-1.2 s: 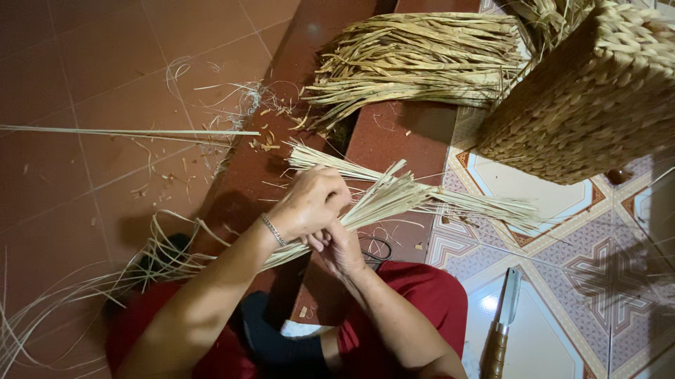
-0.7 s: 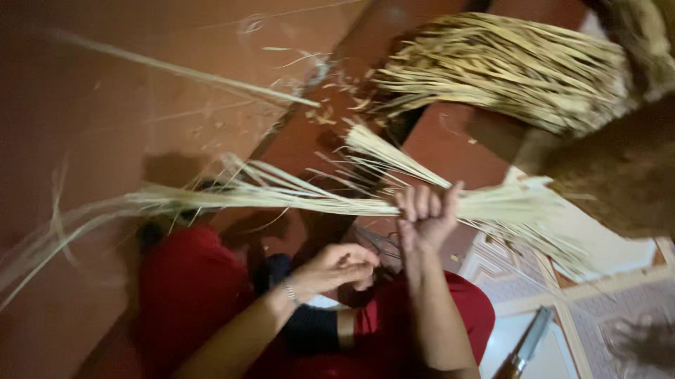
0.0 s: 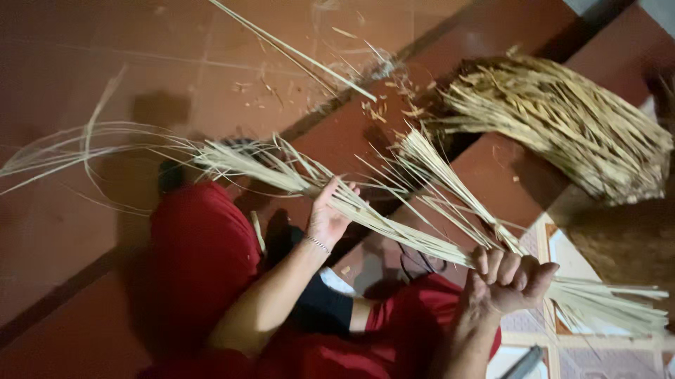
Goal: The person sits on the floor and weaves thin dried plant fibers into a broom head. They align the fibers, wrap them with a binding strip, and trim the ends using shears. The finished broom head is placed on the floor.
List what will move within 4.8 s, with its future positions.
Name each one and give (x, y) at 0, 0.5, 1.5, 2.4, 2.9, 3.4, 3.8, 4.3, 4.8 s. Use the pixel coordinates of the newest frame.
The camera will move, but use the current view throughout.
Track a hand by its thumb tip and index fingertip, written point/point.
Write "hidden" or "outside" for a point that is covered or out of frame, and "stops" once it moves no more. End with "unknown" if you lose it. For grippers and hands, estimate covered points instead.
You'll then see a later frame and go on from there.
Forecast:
long loose bundle of pale fiber strips: (369, 218) (380, 237) (349, 184) (347, 174) (347, 168) (317, 208) (346, 220) (314, 249) (375, 244)
left hand: (335, 183)/(341, 183) (361, 191)/(372, 181) (225, 79)/(247, 92) unknown
right hand: (559, 270)/(517, 293) (584, 332)/(537, 342) (546, 268)/(524, 286) (330, 221)/(292, 222) (442, 222)/(393, 156) (444, 187)/(431, 185) (569, 234)/(557, 215) outside outside

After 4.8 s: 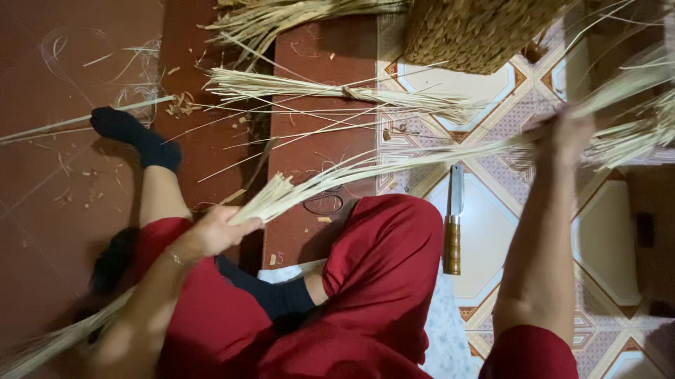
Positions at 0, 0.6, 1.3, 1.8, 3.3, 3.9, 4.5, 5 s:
long loose bundle of pale fiber strips: (269, 203) (251, 199) (235, 199) (226, 198) (246, 206) (248, 207) (250, 207) (254, 211)
black metal shears: (314, 200) (314, 200) (301, 197) (306, 211) (292, 205) (293, 206) stops
left hand: (258, 223)/(259, 227) (244, 214)/(248, 223) (238, 213)/(236, 224) (234, 207)/(238, 222) (243, 213)/(247, 230) (245, 215)/(246, 230) (247, 214)/(248, 229) (252, 220)/(250, 234)
right hand: (560, 103)/(553, 107) (466, 128)/(463, 122) (322, 216)/(318, 200) (311, 229)/(303, 221) (298, 224)/(293, 205) (301, 223)/(300, 220) stops

